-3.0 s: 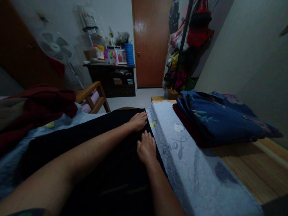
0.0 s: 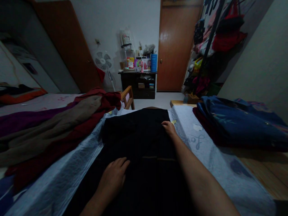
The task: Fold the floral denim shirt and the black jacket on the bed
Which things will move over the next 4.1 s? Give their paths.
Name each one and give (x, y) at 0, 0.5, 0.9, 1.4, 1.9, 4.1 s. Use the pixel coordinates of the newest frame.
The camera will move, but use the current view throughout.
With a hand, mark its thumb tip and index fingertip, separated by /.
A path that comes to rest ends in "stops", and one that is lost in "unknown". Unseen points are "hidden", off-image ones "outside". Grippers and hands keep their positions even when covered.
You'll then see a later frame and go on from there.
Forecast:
black jacket: (137, 161) (136, 163) (136, 165) (140, 159) (134, 167) (145, 163)
left hand: (120, 174)/(130, 162) (108, 171)/(116, 162) (119, 152)/(123, 152) (144, 170)/(145, 164) (170, 203)/(169, 178) (165, 125)/(157, 123)
right hand: (163, 126)/(162, 124) (175, 118)/(174, 120) (165, 121)/(168, 118) (163, 129)/(163, 127) (163, 144)/(163, 139) (175, 178)/(172, 166)

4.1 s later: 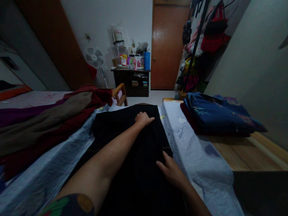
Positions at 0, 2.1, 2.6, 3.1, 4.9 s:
left hand: (153, 118)/(146, 117) (145, 127)/(142, 125) (142, 129)/(142, 129) (137, 130)/(138, 128) unknown
right hand: (158, 160)/(157, 152) (151, 112)/(151, 113) (152, 113)/(152, 113) unknown

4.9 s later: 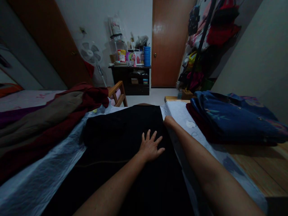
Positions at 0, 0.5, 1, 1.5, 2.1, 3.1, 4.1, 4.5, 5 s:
black jacket: hidden (128, 159) (128, 158) (128, 157) (127, 159) (126, 158) (126, 162) (125, 168) (122, 175)

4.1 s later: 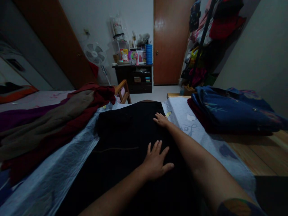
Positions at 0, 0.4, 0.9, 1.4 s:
black jacket: (133, 149) (133, 153) (132, 157) (132, 159)
left hand: (174, 168)/(170, 149) (176, 188)/(175, 165) (160, 188)/(161, 170) (112, 182)/(111, 167)
right hand: (153, 120)/(154, 115) (160, 143)/(159, 135) (161, 182)/(162, 163) (154, 181)/(154, 161)

